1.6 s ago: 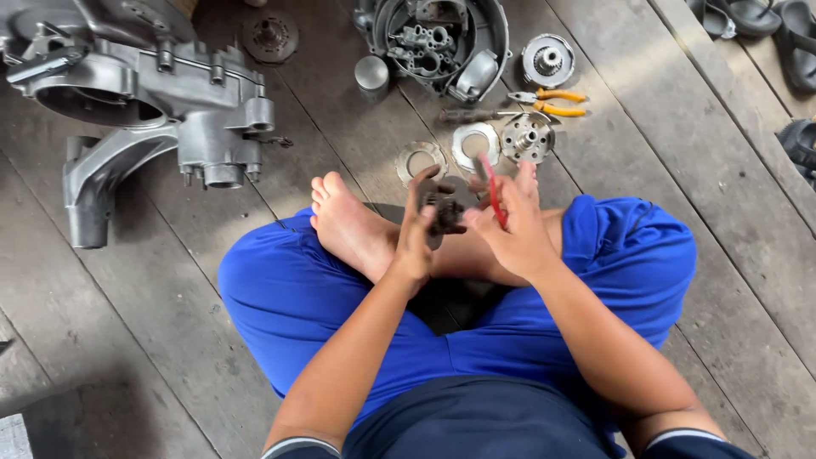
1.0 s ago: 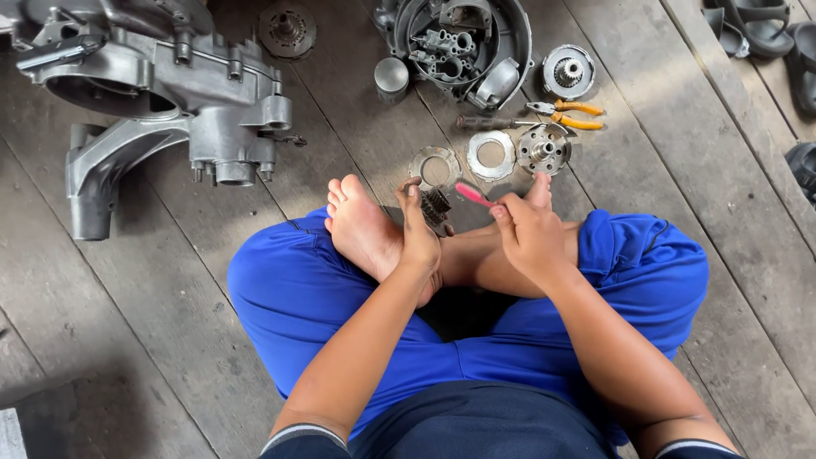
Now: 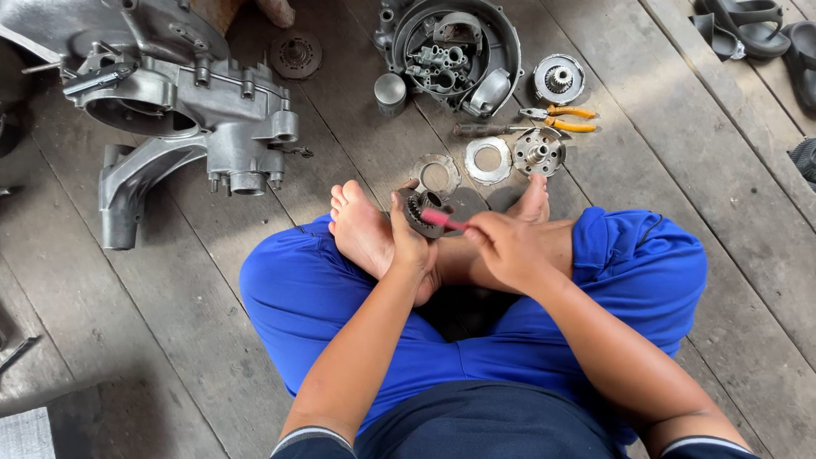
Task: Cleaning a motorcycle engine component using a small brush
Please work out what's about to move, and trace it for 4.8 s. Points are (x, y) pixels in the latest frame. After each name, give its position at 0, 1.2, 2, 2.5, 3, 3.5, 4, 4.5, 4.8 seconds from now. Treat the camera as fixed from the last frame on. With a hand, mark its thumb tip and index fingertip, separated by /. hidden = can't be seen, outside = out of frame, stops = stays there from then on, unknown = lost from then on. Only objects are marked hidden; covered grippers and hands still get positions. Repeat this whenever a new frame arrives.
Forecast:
dark metal clutch gear disc: (427, 213) (437, 215) (448, 225) (433, 220) (421, 214) (421, 215) (421, 210) stops
pink-red toothbrush: (456, 226) (492, 215) (480, 232) (487, 226) (479, 203) (468, 208) (445, 231) (471, 205) (455, 223)
left hand: (392, 193)/(414, 184) (411, 190)/(448, 181) (440, 204)/(465, 199) (415, 204)/(445, 187) (393, 196)/(419, 182) (390, 198)/(412, 193) (392, 200)/(402, 191) (403, 194)/(405, 188) (399, 196)/(408, 187)
right hand: (464, 233)/(466, 229) (502, 212)/(512, 201) (486, 225)/(499, 212) (493, 226)/(501, 213) (487, 206)/(496, 203) (474, 213)/(487, 213) (459, 243)/(465, 244) (477, 216)/(486, 216) (465, 234)/(472, 237)

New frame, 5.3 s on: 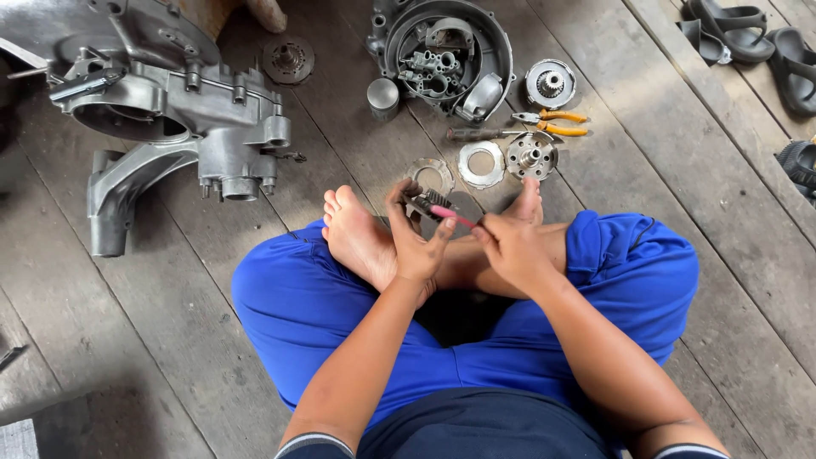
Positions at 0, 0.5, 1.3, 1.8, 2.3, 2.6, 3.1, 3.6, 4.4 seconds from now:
dark metal clutch gear disc: (430, 208) (444, 213) (454, 210) (438, 200) (439, 199) (440, 201) (440, 198) (446, 199) (454, 222)
pink-red toothbrush: (464, 222) (475, 216) (472, 218) (482, 203) (495, 191) (495, 189) (487, 201) (496, 193) (493, 204)
left hand: (454, 218)/(406, 183) (475, 224)/(424, 178) (443, 212)/(444, 184) (421, 199)/(428, 176) (427, 197)/(427, 174) (432, 201)/(426, 176) (470, 216)/(422, 171) (476, 220)/(423, 170) (435, 209)/(468, 202)
right hand: (470, 230)/(485, 241) (481, 219)/(490, 224) (451, 241)/(467, 204) (497, 204)/(500, 203) (509, 199)/(508, 197) (509, 195)/(509, 196) (503, 209)/(502, 213) (513, 203)/(515, 205) (503, 199)/(510, 208)

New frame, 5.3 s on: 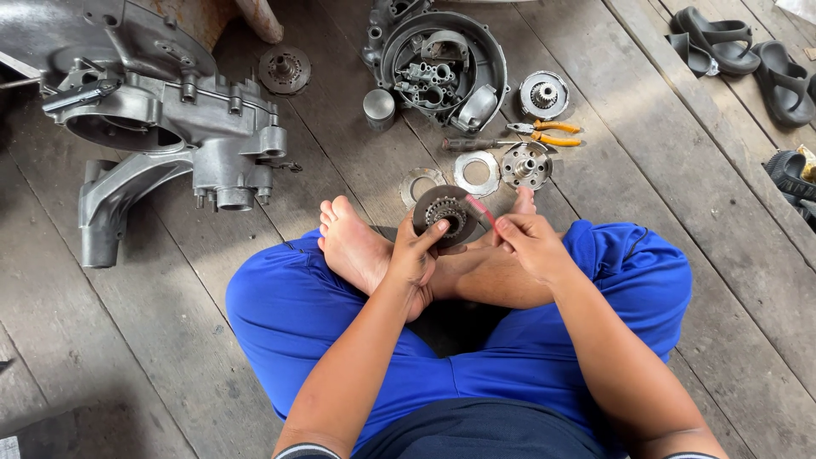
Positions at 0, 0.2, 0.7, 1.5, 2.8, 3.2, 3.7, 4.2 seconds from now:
pink-red toothbrush: (491, 219) (488, 216) (482, 216) (495, 215) (486, 218) (481, 225) (487, 224) (503, 207)
right hand: (494, 217)/(492, 239) (497, 221)/(500, 232) (493, 218)/(499, 248) (501, 219)/(498, 231) (500, 230)/(490, 224) (495, 235)/(486, 233) (499, 235)/(492, 234) (487, 228)/(491, 216)

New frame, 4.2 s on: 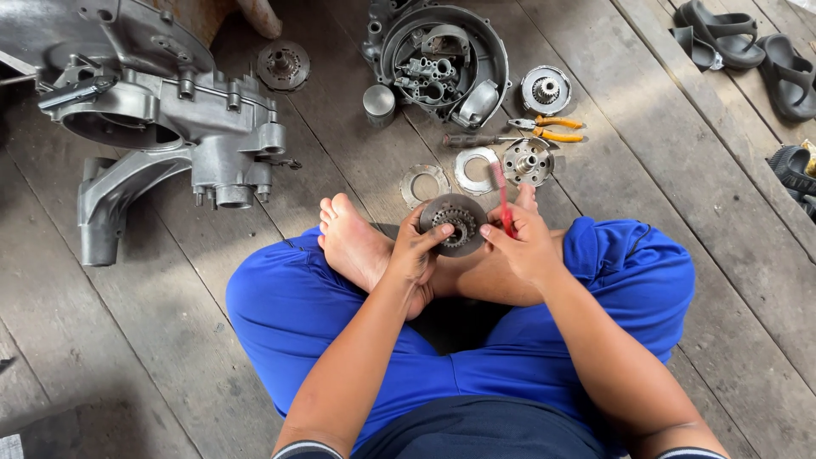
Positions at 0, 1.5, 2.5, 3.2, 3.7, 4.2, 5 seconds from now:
dark metal clutch gear disc: (453, 224) (441, 210) (446, 213) (467, 212) (446, 210) (452, 215) (455, 218)
pink-red toothbrush: (504, 204) (478, 222) (490, 231) (519, 199) (481, 228) (484, 229) (497, 223)
left hand: (453, 224)/(444, 204) (449, 213)/(426, 197) (454, 221)/(431, 199) (459, 223)/(441, 195) (448, 217)/(430, 199) (456, 223)/(437, 203) (461, 226)/(441, 202)
right hand: (488, 225)/(491, 213) (487, 243)/(480, 232) (504, 246)/(497, 236) (493, 227)/(498, 217) (485, 247)/(484, 242) (487, 248)/(487, 245) (500, 241)/(497, 236)

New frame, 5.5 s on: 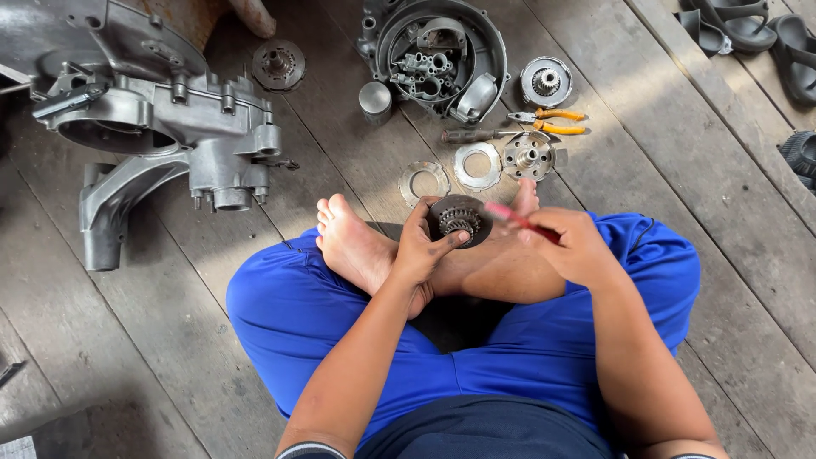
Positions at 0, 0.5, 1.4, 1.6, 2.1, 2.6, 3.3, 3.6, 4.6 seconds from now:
dark metal clutch gear disc: (459, 221) (453, 218) (453, 215) (457, 217) (453, 214) (445, 211) (453, 218) (458, 221) (445, 212)
pink-red toothbrush: (523, 223) (497, 211) (496, 225) (498, 227) (493, 212) (492, 215) (496, 210) (505, 193) (483, 217)
left hand: (468, 234)/(451, 205) (455, 227)/(434, 199) (467, 228)/(442, 193) (473, 234)/(450, 196) (457, 227)/(435, 198) (454, 220)/(428, 194) (468, 229)/(442, 197) (473, 237)/(451, 200) (454, 220)/(431, 194)
right hand: (519, 235)/(516, 230) (492, 256)/(498, 249) (508, 236)/(504, 233) (511, 234)/(507, 233) (486, 220)/(490, 214) (500, 229)/(493, 219) (511, 223)/(503, 218) (496, 219)/(499, 218) (494, 228)/(486, 221)

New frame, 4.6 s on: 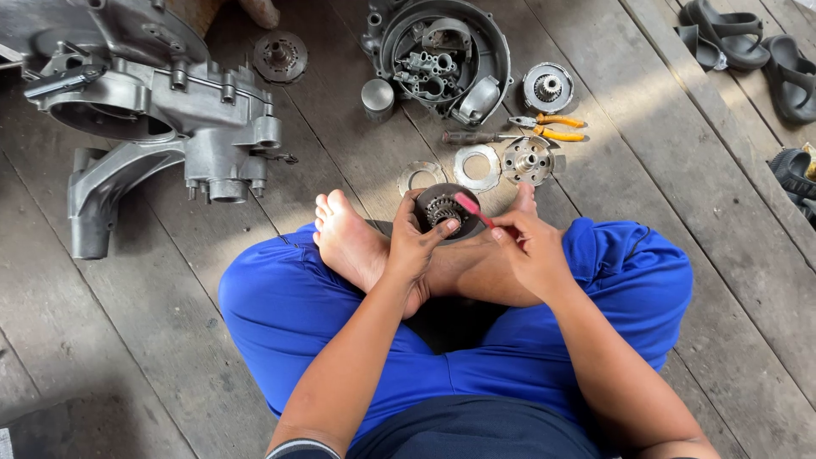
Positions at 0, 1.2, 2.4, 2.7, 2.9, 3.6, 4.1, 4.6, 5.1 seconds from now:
dark metal clutch gear disc: (446, 212) (450, 217) (465, 207) (446, 208) (445, 217) (455, 231) stops
pink-red toothbrush: (483, 218) (495, 222) (514, 216) (501, 205) (511, 214) (485, 229) (508, 208) (499, 203) (493, 213)
left hand: (455, 220)/(432, 193) (461, 227)/(440, 198) (470, 222)/(450, 187) (438, 208)/(435, 185) (424, 213)/(445, 199) (441, 222)/(459, 221) (449, 223)/(459, 215) (445, 220)/(455, 217) (449, 216)/(459, 207)
right hand: (494, 230)/(486, 223) (504, 229)/(495, 231) (489, 225)/(493, 221) (501, 212)/(487, 225) (520, 219)/(512, 217) (496, 228)/(493, 226) (522, 209)/(516, 205) (507, 205)/(501, 201) (499, 210)/(497, 205)

